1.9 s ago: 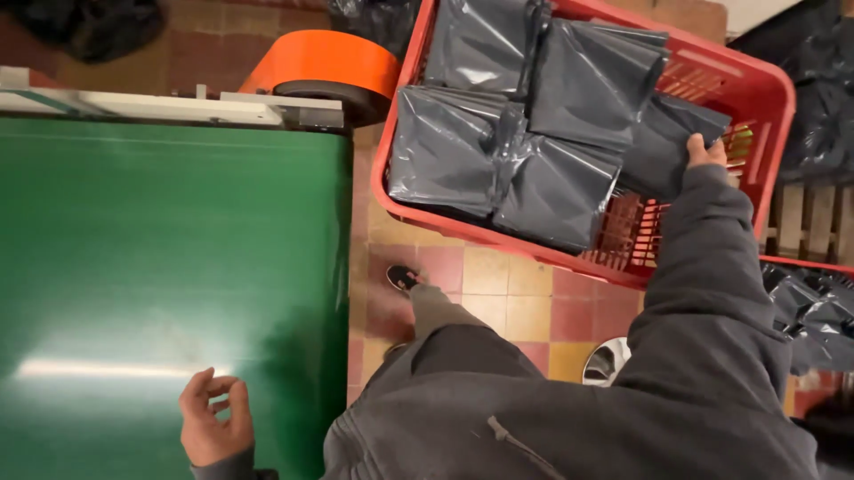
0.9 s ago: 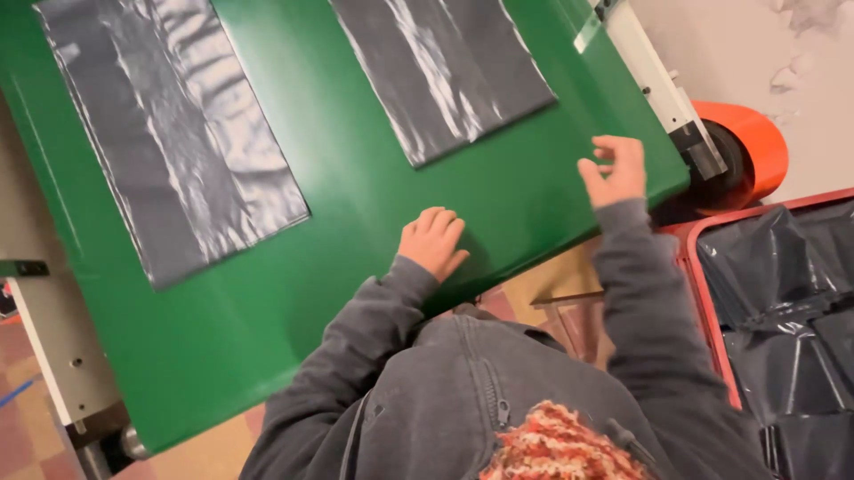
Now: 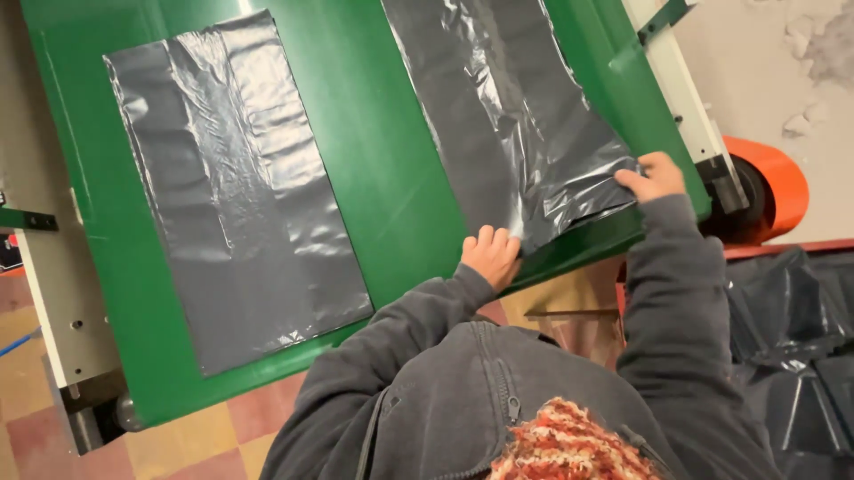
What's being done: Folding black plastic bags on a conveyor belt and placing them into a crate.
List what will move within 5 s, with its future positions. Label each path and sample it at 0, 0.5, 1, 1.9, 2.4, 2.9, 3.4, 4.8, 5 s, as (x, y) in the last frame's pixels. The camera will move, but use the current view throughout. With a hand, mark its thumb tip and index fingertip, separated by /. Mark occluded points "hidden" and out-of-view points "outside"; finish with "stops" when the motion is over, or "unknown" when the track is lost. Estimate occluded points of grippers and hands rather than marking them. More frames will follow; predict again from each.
black plastic bag: (504, 113) (501, 150) (482, 137) (495, 156) (521, 171) (539, 180) (575, 159) stops
black plastic bag: (233, 193) (233, 193) (233, 193) (233, 193) (233, 193) (233, 193) (257, 209) (331, 177) (336, 192)
left hand: (515, 267)/(507, 249) (456, 169)/(451, 158) (404, 84)/(394, 82) (421, 166)/(407, 155) (512, 232)/(510, 225) (519, 155)/(500, 154) (409, 286)/(368, 249) (193, 149)/(188, 146) (204, 150)/(196, 146)
right hand: (620, 176)/(635, 168) (648, 124)/(605, 140) (513, 59)/(518, 20) (566, 176)/(553, 164) (509, 235)/(492, 215) (566, 193)/(555, 188) (452, 274)/(441, 240) (331, 105)/(337, 94) (323, 111)/(319, 83)

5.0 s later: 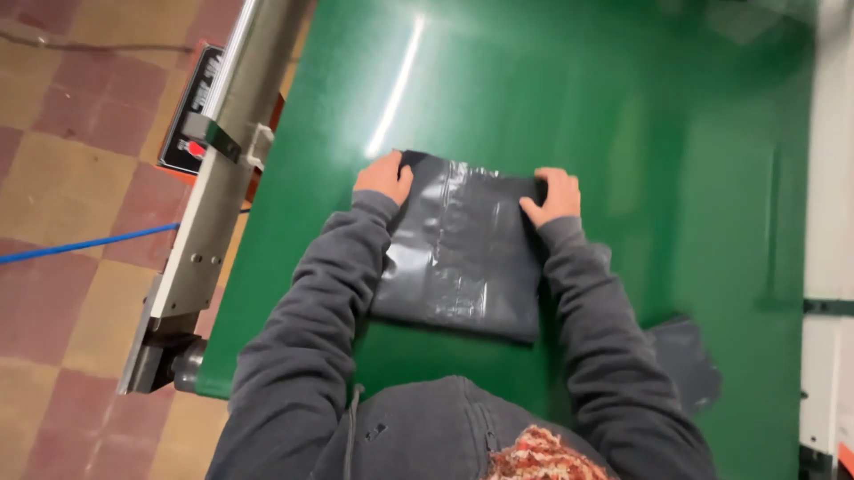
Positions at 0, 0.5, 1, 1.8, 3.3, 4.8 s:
black plastic bag: (683, 363) (683, 363) (683, 363) (683, 363) (715, 427) outside
black plastic bag: (460, 247) (494, 235) (543, 272) (563, 314) (751, 442) outside
left hand: (408, 164)/(400, 154) (469, 189)/(495, 210) (480, 281)/(478, 238) (551, 292)/(531, 284) (735, 432)/(753, 420) outside
right hand: (526, 196)/(541, 173) (562, 216)/(566, 203) (589, 322)/(590, 315) (578, 340)/(571, 337) (758, 452)/(839, 441) outside

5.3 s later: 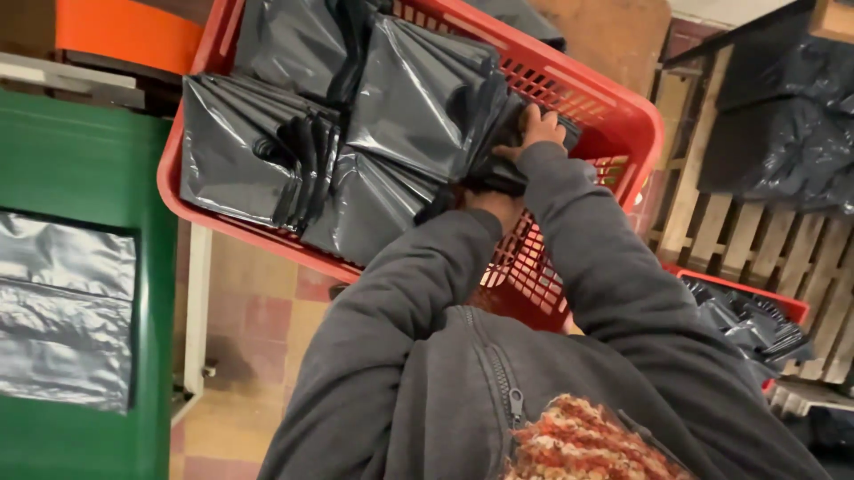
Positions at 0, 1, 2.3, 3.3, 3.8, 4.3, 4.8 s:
black plastic bag: (518, 143) (419, 286) hidden hidden hidden hidden hidden
black plastic bag: (518, 136) (417, 284) hidden hidden hidden hidden hidden
black plastic bag: (60, 309) outside outside outside outside (33, 287) (30, 284)
left hand: (530, 194)/(522, 179) (152, 401)/(98, 399) outside outside (67, 398)/(55, 391) outside outside
right hand: (497, 152)/(527, 112) (120, 276)/(94, 239) outside (10, 279)/outside (75, 386)/(22, 396) (74, 265)/(78, 269) outside/(4, 476)

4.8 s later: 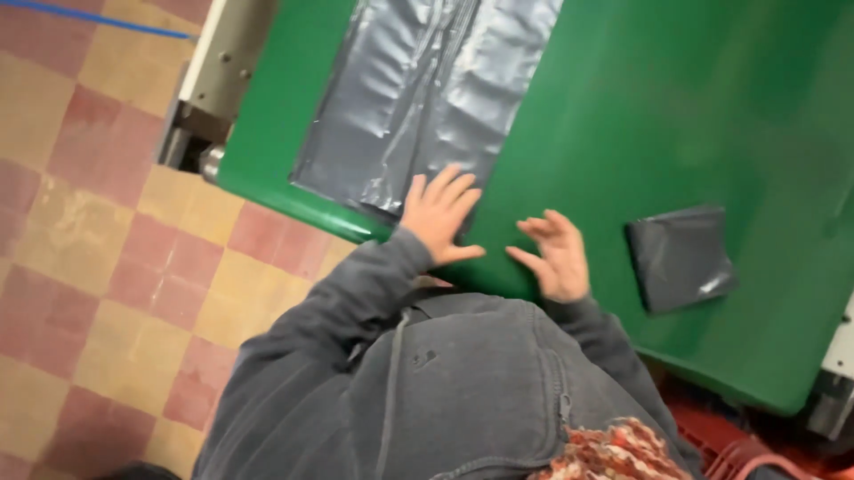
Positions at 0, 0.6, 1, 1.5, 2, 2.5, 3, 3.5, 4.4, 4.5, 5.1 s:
black plastic bag: (681, 257) (681, 257) (681, 257) (681, 257) (681, 257) (681, 257) (681, 257) (681, 257) (690, 318) (713, 348) outside
black plastic bag: (427, 93) (436, 69) (471, 111) (490, 84) (481, 86) (468, 110) (507, 155) (580, 199) (690, 308) (709, 337) outside
left hand: (481, 252)/(476, 190) (402, 228)/(405, 200) (361, 168)/(366, 153) outside (397, 3)/(451, 35) (399, 138)/(401, 108) (481, 122)/(477, 134) (588, 177)/(584, 161) (687, 292)/(699, 280) (704, 333)/(734, 336) (647, 423)/(671, 416)
right hand: (558, 251)/(556, 215) (444, 226)/(432, 206) (554, 230)/(554, 219) (562, 9)/outside (545, 52)/(546, 30) (500, 160)/(498, 128) (502, 198)/(499, 182) (595, 229)/(605, 222) (715, 332)/(794, 333) (731, 368)/(802, 356) outside

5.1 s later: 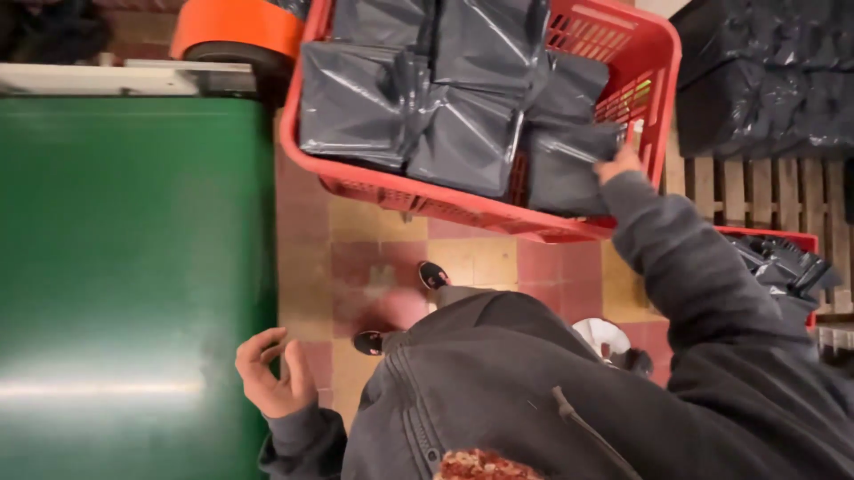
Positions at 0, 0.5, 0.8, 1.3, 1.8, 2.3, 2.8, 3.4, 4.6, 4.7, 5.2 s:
black plastic bag: (574, 169) (542, 155) (542, 139) hidden hidden hidden hidden hidden hidden hidden hidden
black plastic bag: (574, 165) (540, 151) (540, 137) hidden hidden hidden hidden hidden hidden hidden hidden
black plastic bag: hidden hidden (37, 312) (37, 335) (33, 321) outside (47, 299) (17, 345) (65, 323) (101, 312) (136, 272)
left hand: (297, 337)/(274, 327) (315, 326)/(297, 323) (299, 346)/(275, 348) (255, 366)/(229, 362) (230, 385)/(219, 384) (5, 453)/outside outside outside (166, 374)/(154, 374) (172, 361)/(172, 355) (100, 313)/(101, 322)
right hand: (597, 156)/(615, 135) (529, 163)/(528, 154) (571, 120)/(560, 125) (216, 217)/(206, 168) (247, 200)/(247, 158) (127, 172)/(130, 171) outside outside (159, 364)/(85, 368) (201, 348)/(147, 371) (171, 243)/(170, 250)

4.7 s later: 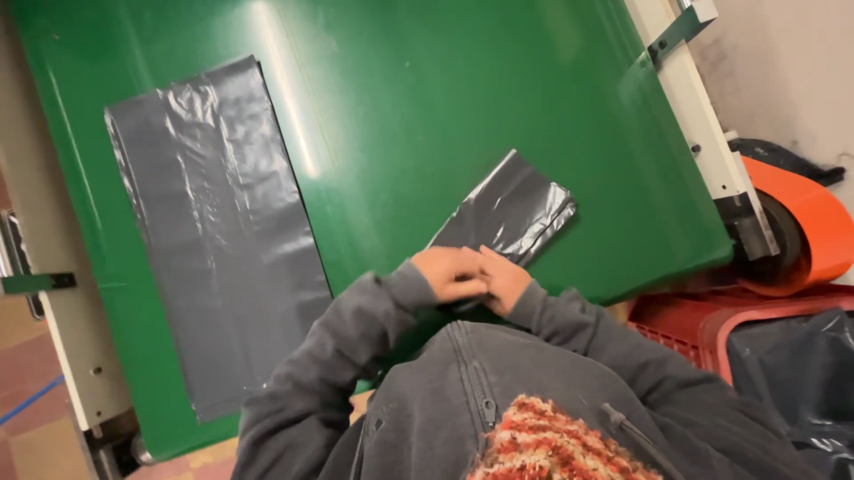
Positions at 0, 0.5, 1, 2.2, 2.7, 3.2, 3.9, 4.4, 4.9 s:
black plastic bag: (504, 220) (519, 208) (520, 205) (520, 205) (520, 205) (520, 205) (520, 205) (520, 205) (528, 201)
black plastic bag: (216, 233) (216, 233) (237, 246) (341, 232) (346, 220) (346, 261) (382, 263) (404, 240) (523, 185)
left hand: (471, 280)/(470, 273) (483, 199)/(469, 196) (353, 361)/(306, 336) (224, 246)/(216, 243) (235, 221)/(212, 215) (210, 300)/(256, 270) (347, 336)/(350, 328) (358, 246)/(335, 244) (491, 184)/(475, 175)
right hand: (484, 296)/(459, 265) (548, 221)/(535, 216) (379, 331)/(359, 303) (356, 179)/(353, 156) (330, 159)/(324, 132) (372, 266)/(357, 266) (382, 341)/(357, 335) (420, 254)/(422, 260) (548, 181)/(578, 173)

